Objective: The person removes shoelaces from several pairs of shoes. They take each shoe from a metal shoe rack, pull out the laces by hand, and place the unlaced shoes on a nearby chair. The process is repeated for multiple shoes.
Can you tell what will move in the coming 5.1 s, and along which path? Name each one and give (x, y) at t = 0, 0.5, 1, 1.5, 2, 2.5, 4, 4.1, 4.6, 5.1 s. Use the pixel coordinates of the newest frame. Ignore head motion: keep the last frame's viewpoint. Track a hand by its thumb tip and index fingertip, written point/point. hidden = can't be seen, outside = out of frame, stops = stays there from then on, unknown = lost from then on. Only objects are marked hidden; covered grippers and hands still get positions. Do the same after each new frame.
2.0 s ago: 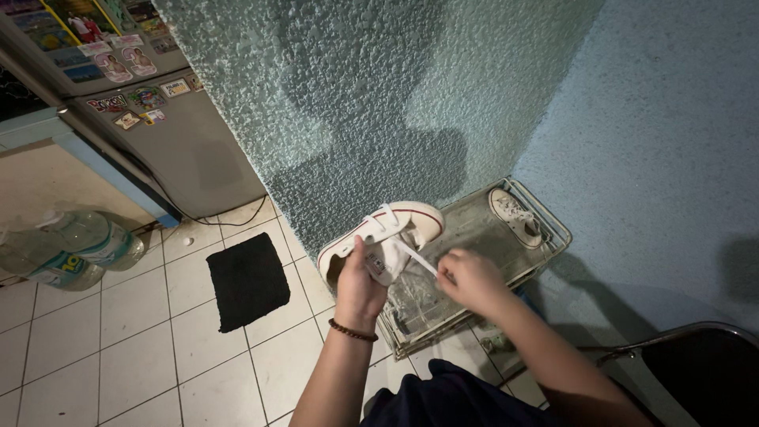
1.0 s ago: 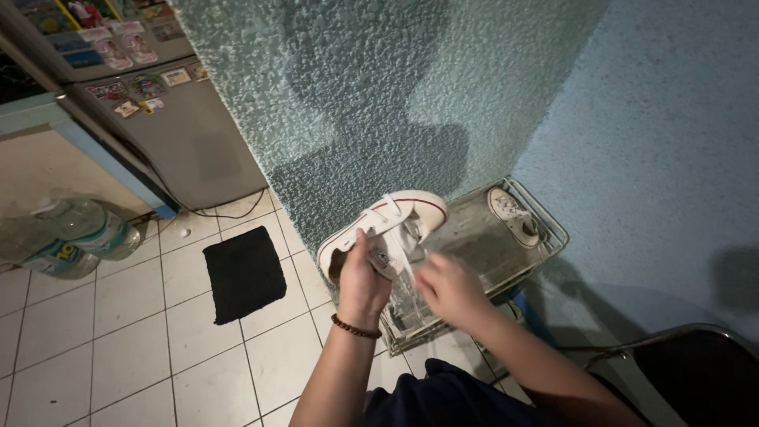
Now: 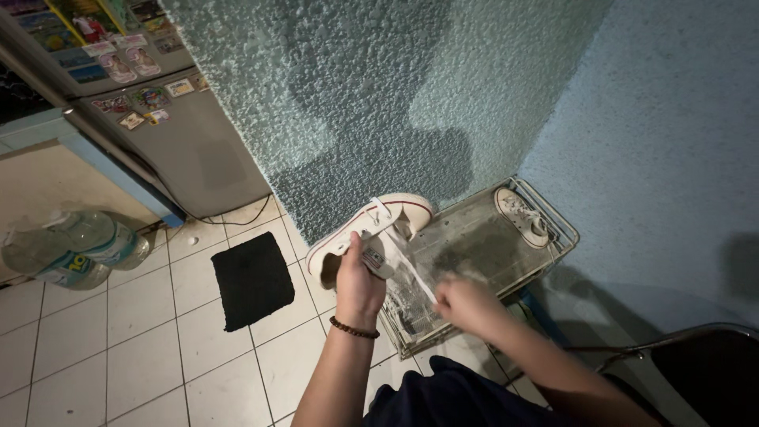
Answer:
white canvas sneaker with red stripe: (372, 235) (394, 237) (404, 237) (403, 237) (387, 236) (343, 232) (390, 235) (391, 236) (396, 235) (378, 246)
white shoelace: (407, 260) (414, 248) (422, 241) (422, 235) (424, 234) (492, 224) (413, 241) (413, 245) (426, 257) (413, 260)
left hand: (352, 233)/(374, 227) (374, 236)/(396, 227) (382, 233)/(404, 226) (379, 237)/(406, 230) (359, 230)/(383, 217) (315, 238)/(333, 221) (397, 244)/(393, 231) (395, 243)/(389, 228) (390, 238)/(396, 227) (364, 239)/(379, 230)
right hand: (433, 305)/(443, 302) (427, 284)/(437, 284) (419, 269)/(429, 270) (427, 243)/(433, 237) (456, 249)/(453, 253) (621, 220)/(617, 221) (419, 247)/(425, 245) (420, 253)/(427, 249) (434, 272)/(439, 269) (414, 275)/(415, 264)

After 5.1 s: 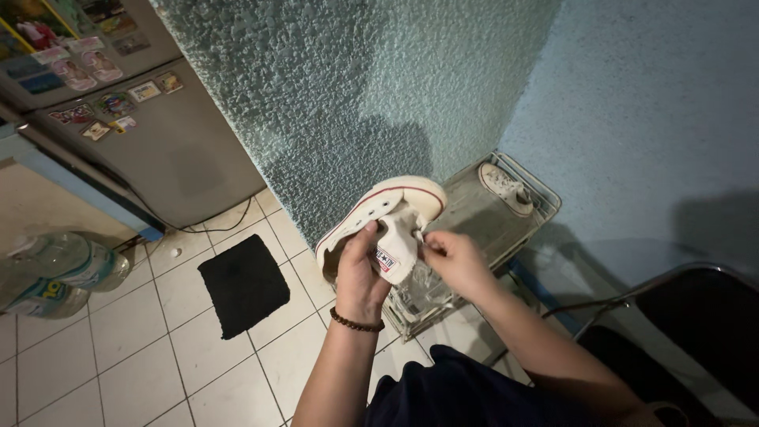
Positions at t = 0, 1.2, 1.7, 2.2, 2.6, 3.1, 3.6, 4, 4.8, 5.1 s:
white canvas sneaker with red stripe: (384, 227) (481, 276) (576, 368) outside outside (589, 394) (585, 393) (573, 401) outside outside
white shoelace: (419, 237) (537, 345) outside outside outside outside outside outside outside outside
left hand: (370, 221)/(384, 211) (457, 268)/(480, 263) (556, 358)/(570, 356) (599, 426)/(612, 426) (593, 420)/(601, 416) (577, 394)/(574, 382) (576, 390)/(567, 383) (568, 421)/(554, 419) outside outside
right hand: (421, 252)/(421, 241) (525, 299)/(524, 294) outside outside outside outside outside outside outside outside

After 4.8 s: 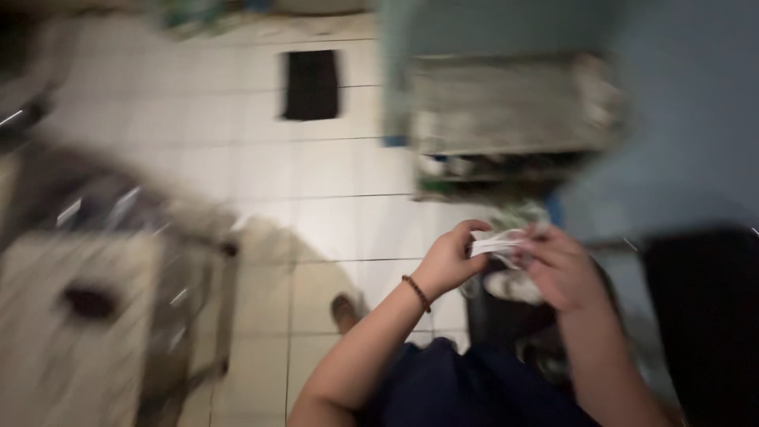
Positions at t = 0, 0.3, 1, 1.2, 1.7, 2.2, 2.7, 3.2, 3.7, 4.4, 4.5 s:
white shoelace: (498, 244) (316, 237) outside (43, 420) hidden hidden hidden hidden hidden hidden hidden
white canvas sneaker with red stripe: (596, 91) (596, 91) (596, 91) (596, 91) (596, 91) (596, 91) (596, 91) (564, 115) (536, 80) (420, 173) (417, 195)
white shoelace: (605, 74) (605, 74) (605, 74) (605, 74) (605, 74) (605, 74) (605, 74) (575, 101) (548, 64) (424, 160) (418, 184)
left hand: (487, 259)/(484, 227) (278, 246)/(287, 240) outside (88, 398)/(47, 415) (145, 242)/(103, 231) (442, 158)/(452, 128) (515, 139)/(516, 126) (510, 138)/(509, 137) (509, 129)/(488, 124) (389, 174)/(394, 164) (387, 188)/(382, 175)
right hand: (528, 243)/(527, 235) (366, 234)/(363, 229) (151, 343)/(139, 332) (185, 289)/(178, 284) (334, 201)/(332, 195) (461, 156)/(457, 154) (559, 153)/(565, 149) (529, 161)/(539, 160) (486, 152)/(496, 154) (430, 209)/(422, 218) (429, 225)/(419, 230)

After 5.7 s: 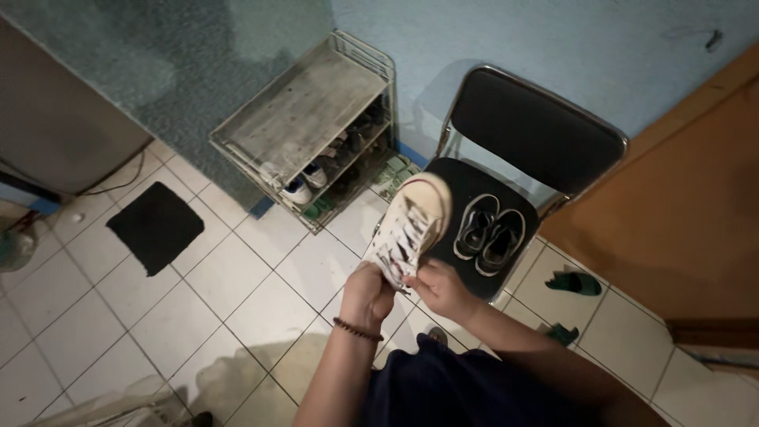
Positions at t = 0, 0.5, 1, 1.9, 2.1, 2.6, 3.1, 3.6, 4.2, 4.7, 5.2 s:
white canvas sneaker with red stripe: (408, 231) (394, 225) (383, 218) (340, 228) (337, 228) (352, 226) (330, 227) (323, 211) (367, 229) stops
white shoelace: (404, 241) (394, 229) (381, 223) (343, 243) (333, 247) (330, 287) (327, 263) (318, 222) (347, 226) (344, 243) (351, 257)
left hand: (388, 257)/(393, 243) (375, 230)/(374, 234) (368, 228)/(371, 226) (318, 242)/(346, 220) (326, 246)/(354, 229) (321, 251)/(350, 237) (288, 240)/(338, 222) (276, 229)/(324, 207) (326, 236)/(373, 222) (326, 240)/(370, 226) (345, 246)/(369, 238)
right hand: (406, 278)/(404, 272) (390, 265)/(395, 265) (385, 261)/(375, 253) (384, 258)/(393, 241) (354, 261)/(361, 242) (336, 268)/(342, 255) (396, 287)/(390, 280) (408, 253)/(411, 248) (358, 209)/(359, 193) (362, 233)/(371, 232) (362, 247)/(366, 240)

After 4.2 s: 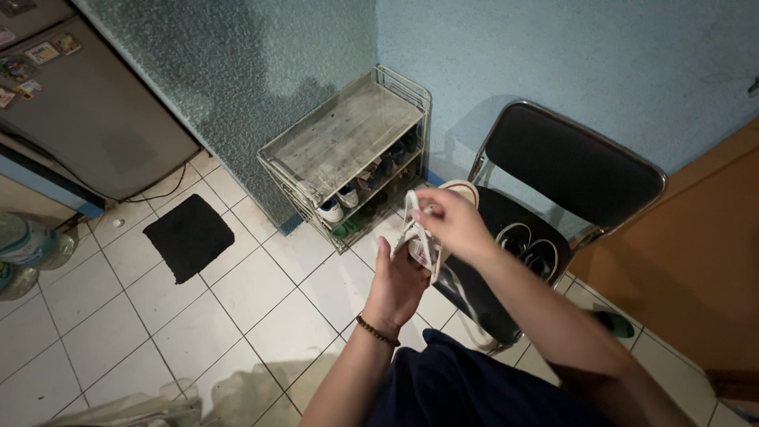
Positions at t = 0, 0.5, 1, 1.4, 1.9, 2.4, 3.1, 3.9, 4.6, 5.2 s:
white canvas sneaker with red stripe: (431, 230) (433, 228) (429, 226) (409, 223) (397, 206) (400, 210) (404, 209) (416, 218) (436, 246) (395, 192)
white shoelace: (416, 224) (413, 239) (422, 252) (402, 250) (399, 239) (404, 232) (403, 218) (408, 208) (356, 184) (406, 212)
left hand: (381, 240)/(423, 231) (381, 243)/(420, 234) (396, 251)/(419, 245) (368, 244)/(395, 234) (358, 226)/(386, 212) (364, 226)/(393, 210) (371, 231)/(395, 217) (384, 228)/(410, 220) (418, 248)/(436, 237) (363, 211)/(382, 195)
right hand: (415, 215)/(416, 201) (414, 239)/(422, 239) (413, 253)/(417, 247) (430, 291)/(438, 281) (423, 326)/(433, 320) (419, 263)/(428, 252) (405, 248)/(408, 238) (417, 228)/(427, 227) (385, 206)/(377, 179) (438, 234)/(439, 226)

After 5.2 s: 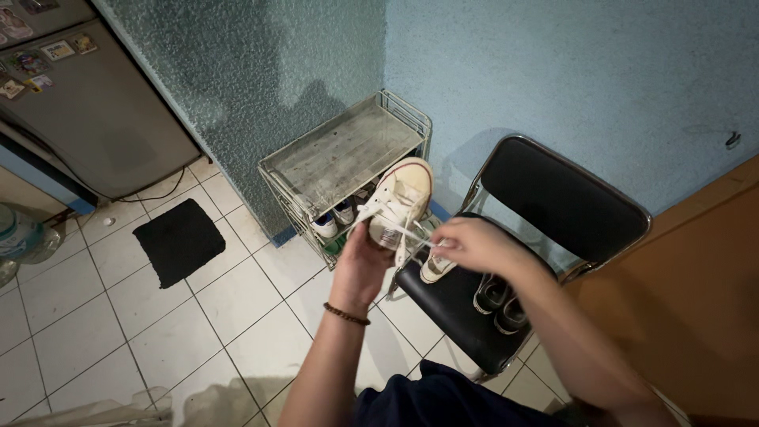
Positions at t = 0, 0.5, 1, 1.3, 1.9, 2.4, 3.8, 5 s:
white canvas sneaker with red stripe: (394, 210) (402, 209) (401, 207) (367, 200) (371, 205) (380, 219) (417, 254) (411, 279)
white shoelace: (403, 230) (405, 214) (394, 206) (393, 222) (389, 243) (385, 225) (407, 242) (397, 276)
left hand: (362, 226)/(381, 213) (379, 222)/(394, 212) (379, 221)/(399, 215) (343, 215)/(359, 207) (343, 225)/(362, 212) (364, 246)/(369, 223) (382, 255)/(384, 246) (384, 270)/(384, 263)
right hand: (433, 254)/(434, 246) (420, 226)/(424, 226) (404, 222)/(408, 220) (440, 253)/(445, 252) (414, 274)/(422, 270) (390, 239)/(396, 232) (431, 206)/(431, 206) (412, 251)/(413, 250)

